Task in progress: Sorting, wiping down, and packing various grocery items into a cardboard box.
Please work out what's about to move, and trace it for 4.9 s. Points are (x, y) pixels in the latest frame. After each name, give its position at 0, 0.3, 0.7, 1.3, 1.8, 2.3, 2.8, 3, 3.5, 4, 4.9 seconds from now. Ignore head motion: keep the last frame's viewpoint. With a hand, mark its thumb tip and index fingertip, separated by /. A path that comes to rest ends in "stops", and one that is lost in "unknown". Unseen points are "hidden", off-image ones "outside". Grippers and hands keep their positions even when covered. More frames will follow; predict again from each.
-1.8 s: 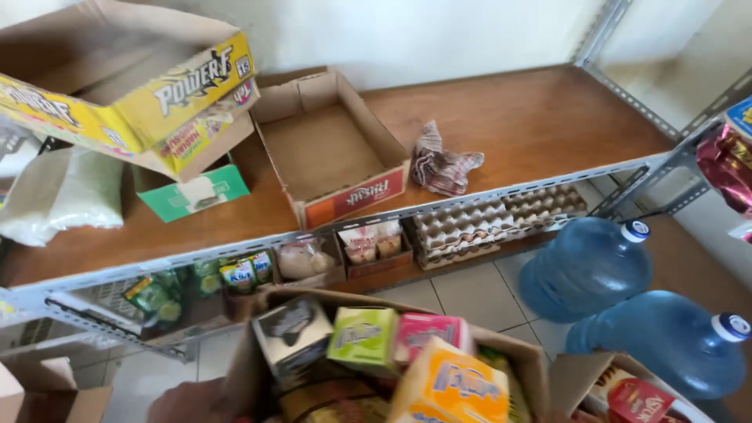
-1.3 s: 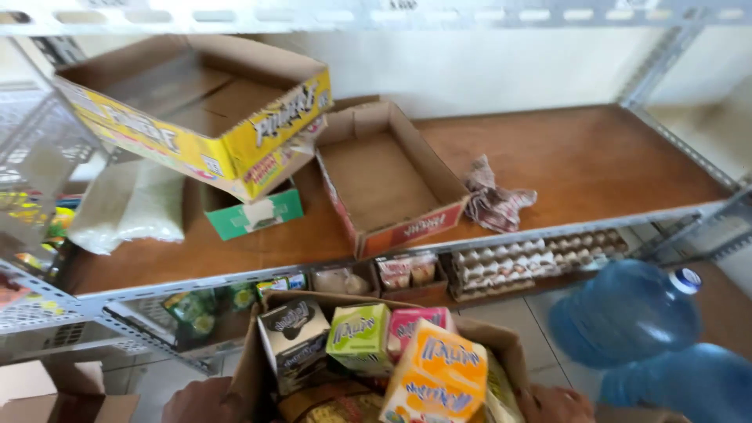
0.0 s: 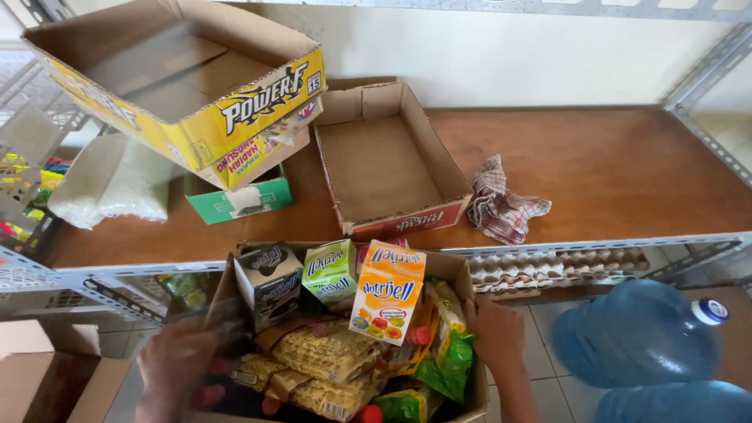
orange Nutrijell box: (388, 291) (388, 291) (388, 291) (471, 238) (492, 130) (462, 123) (438, 183) (463, 190) (447, 211) (364, 270) (349, 252)
red Pucuk cardboard tray: (385, 162) (385, 162) (385, 162) (385, 162) (385, 162) (385, 162) (391, 166) (417, 167) (433, 175) stops
red and white checkered cloth: (503, 206) (503, 206) (503, 206) (503, 206) (503, 206) (503, 206) (503, 206) (503, 206) (503, 206) (503, 206) (415, 246)
left hand: (208, 334)/(206, 326) (203, 330)/(191, 317) (294, 308)/(282, 268) (328, 285)/(331, 254) (318, 292)/(325, 269) (319, 290)/(327, 268) (318, 292)/(327, 273) (319, 294)/(328, 275) (378, 277)/(356, 209) (367, 296)/(344, 237) (316, 262)/(340, 248)
right hand: (468, 302)/(479, 309) (468, 299)/(475, 304) (425, 257)/(420, 225) (479, 258)/(486, 202) (480, 146)/(513, 110) (458, 137)/(485, 102) (443, 190)/(441, 157) (478, 196)/(468, 165) (461, 216)/(478, 167) (526, 201)/(532, 179) (434, 233)/(421, 206)

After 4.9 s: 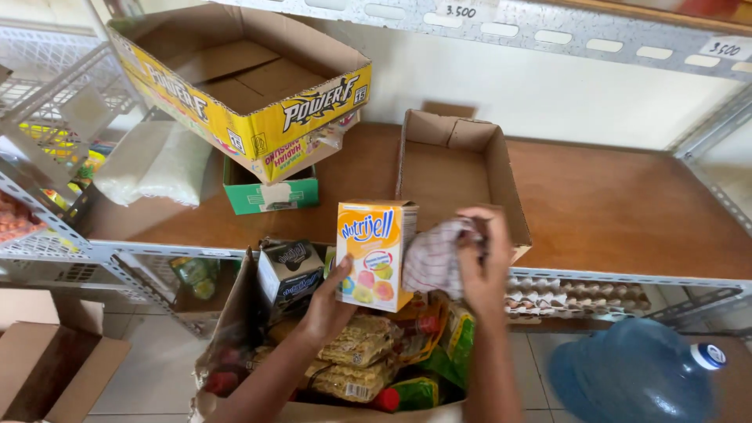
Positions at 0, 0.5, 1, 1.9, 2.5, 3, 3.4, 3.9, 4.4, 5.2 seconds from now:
orange Nutrijell box: (374, 255) (388, 278) (344, 230) (368, 243) (367, 249) (360, 256) (349, 253) (339, 250) (358, 276) (359, 260)
red and white checkered cloth: (441, 256) (468, 256) (408, 261) (423, 250) (422, 252) (425, 259) (406, 272) (384, 276) (415, 270) (433, 254)
left hand: (346, 259)/(368, 250) (356, 273)/(371, 262) (332, 257)/(323, 221) (346, 269)/(319, 215) (331, 257)/(334, 224) (323, 253)/(340, 242) (334, 268)/(330, 246) (309, 258)/(332, 243) (325, 253)/(331, 251) (341, 260)/(334, 230)
right hand: (463, 245)/(454, 218) (442, 259)/(483, 263) (398, 285)/(393, 251) (417, 273)/(408, 251) (415, 268)/(415, 251) (400, 278)/(407, 259) (390, 290)/(400, 263) (380, 296)/(375, 276) (395, 291)/(414, 240) (402, 280)/(397, 257)

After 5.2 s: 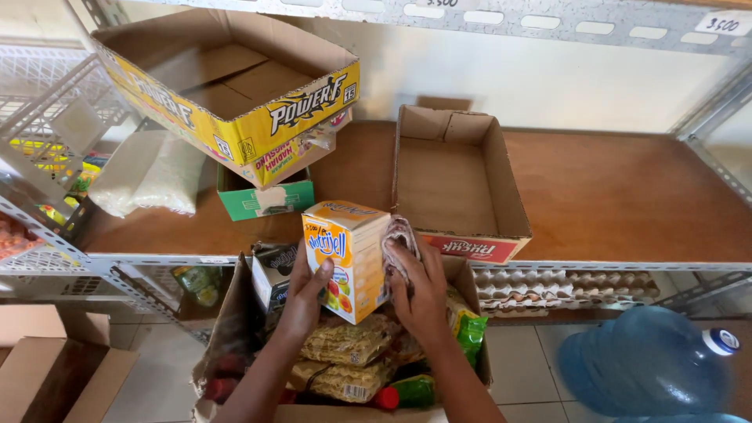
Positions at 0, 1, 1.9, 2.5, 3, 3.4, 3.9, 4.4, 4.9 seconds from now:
orange Nutrijell box: (347, 258) (305, 231) (362, 263) (311, 234) (350, 225) (319, 216) (331, 222) (337, 227) (342, 223)
red Pucuk cardboard tray: (455, 184) (455, 184) (455, 184) (455, 184) (455, 184) (457, 183) (472, 172) (478, 199) (478, 194)
red and white checkered cloth: (399, 249) (375, 260) (399, 242) (380, 273) (395, 274) (441, 248) (543, 234) (641, 219) (471, 220)
left hand: (328, 259)/(321, 230) (302, 254)/(266, 220) (349, 304)/(348, 262) (325, 264)/(247, 220) (341, 257)/(285, 208) (328, 256)/(264, 209) (333, 258)/(279, 211) (337, 261)/(287, 211) (340, 254)/(291, 202)
right hand: (390, 275)/(382, 253) (375, 287)/(364, 275) (401, 271)/(385, 258) (383, 281)/(380, 246) (383, 269)/(403, 226) (425, 243)/(429, 208) (494, 217)/(489, 211) (566, 212)/(556, 201) (452, 221)/(445, 204)

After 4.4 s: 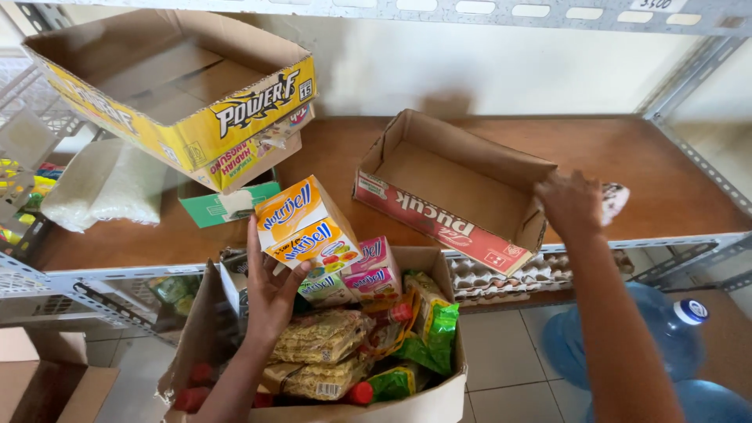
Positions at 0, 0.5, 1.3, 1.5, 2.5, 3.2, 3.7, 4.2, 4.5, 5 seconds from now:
orange Nutrijell box: (307, 229) (311, 224) (312, 214) (306, 222) (325, 251) (335, 271) (326, 251) (322, 265) (328, 247) (296, 278)
red Pucuk cardboard tray: (452, 192) (451, 186) (435, 192) stops
red and white checkered cloth: (609, 202) (445, 213) (371, 231) (375, 240) (374, 268) (389, 284) (373, 264) (382, 274) (382, 258) (368, 300)
left hand: (308, 264)/(253, 216) (311, 257)/(257, 207) (319, 245)/(264, 195) (307, 242)/(251, 196) (290, 251)/(272, 214) (284, 261)/(296, 240) (326, 276)/(308, 243) (293, 290)/(310, 260) (294, 271)/(287, 233) (267, 298)/(295, 261)
right hand: (538, 199)/(528, 189) (427, 215)/(419, 199) (344, 265)/(335, 233) (367, 265)/(349, 240) (385, 270)/(376, 247) (376, 275)/(378, 243) (361, 273)/(370, 243) (365, 275)/(374, 235) (354, 273)/(373, 232) (363, 293)/(357, 262)

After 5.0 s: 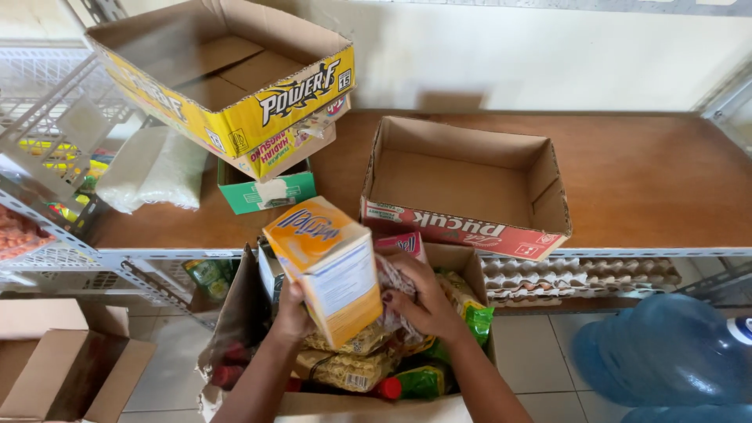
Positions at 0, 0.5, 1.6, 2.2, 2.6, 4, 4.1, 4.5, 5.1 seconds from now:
orange Nutrijell box: (325, 269) (356, 278) (464, 125) (451, 125) (451, 128) (448, 132) (448, 132) (442, 137) (455, 127)
red and white checkered cloth: (396, 294) (400, 298) (356, 299) (358, 302) (356, 305) (363, 304) (364, 303) (365, 300) (483, 232)
left hand: (298, 286)/(324, 252) (295, 277)/(337, 251) (414, 143)/(398, 119) (409, 158)/(399, 111) (404, 152)/(428, 124) (405, 157)/(410, 113) (402, 157)/(403, 114) (403, 159)/(392, 118) (364, 178)/(366, 156)
right hand: (391, 287)/(386, 256) (398, 286)/(398, 265) (367, 319)/(360, 299) (364, 324)/(362, 307) (364, 324)/(362, 308) (371, 326)/(366, 306) (373, 323)/(367, 305) (373, 323)/(371, 304) (471, 241)/(479, 213)

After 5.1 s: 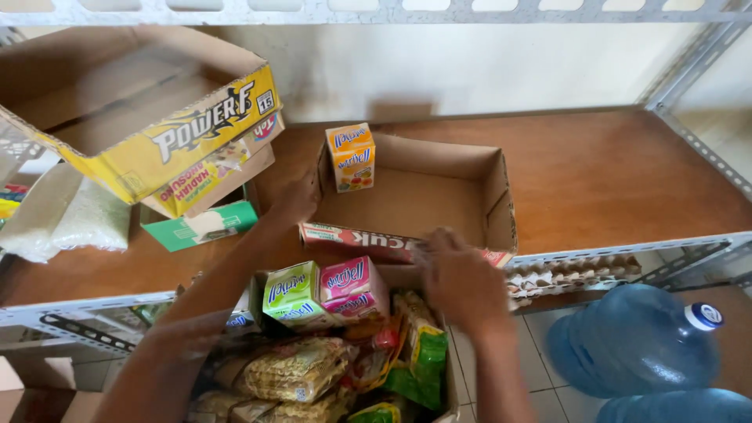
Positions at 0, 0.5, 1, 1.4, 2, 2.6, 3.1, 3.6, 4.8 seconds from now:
orange Nutrijell box: (351, 157) (351, 157) (377, 143) (380, 141) (386, 140) (394, 142) stops
red Pucuk cardboard tray: (411, 202) (429, 207) (426, 208) (429, 206) (433, 208) (436, 208) (431, 216) stops
red and white checkered cloth: (428, 253) (504, 306) (446, 192) (417, 177) (432, 173) (448, 195) (428, 212) (400, 251) (336, 302)
pink Nutrijell box: (354, 290) (354, 290) (354, 290) (354, 290) (354, 290) (354, 290) (361, 297) (331, 278) (264, 289)
left hand: (311, 198)/(311, 173) (352, 163)/(350, 148) (394, 244)/(386, 222) (387, 255)/(383, 234) (377, 252)/(380, 233) (378, 240)/(386, 221) (364, 316)/(371, 253) (329, 284)/(307, 241) (235, 254)/(242, 247)
right hand: (416, 264)/(423, 232) (486, 286)/(481, 260) (400, 180)/(393, 138) (385, 158)/(385, 119) (412, 157)/(396, 128) (405, 188)/(389, 160) (415, 213)/(439, 189) (393, 261)/(411, 241) (321, 328)/(323, 283)

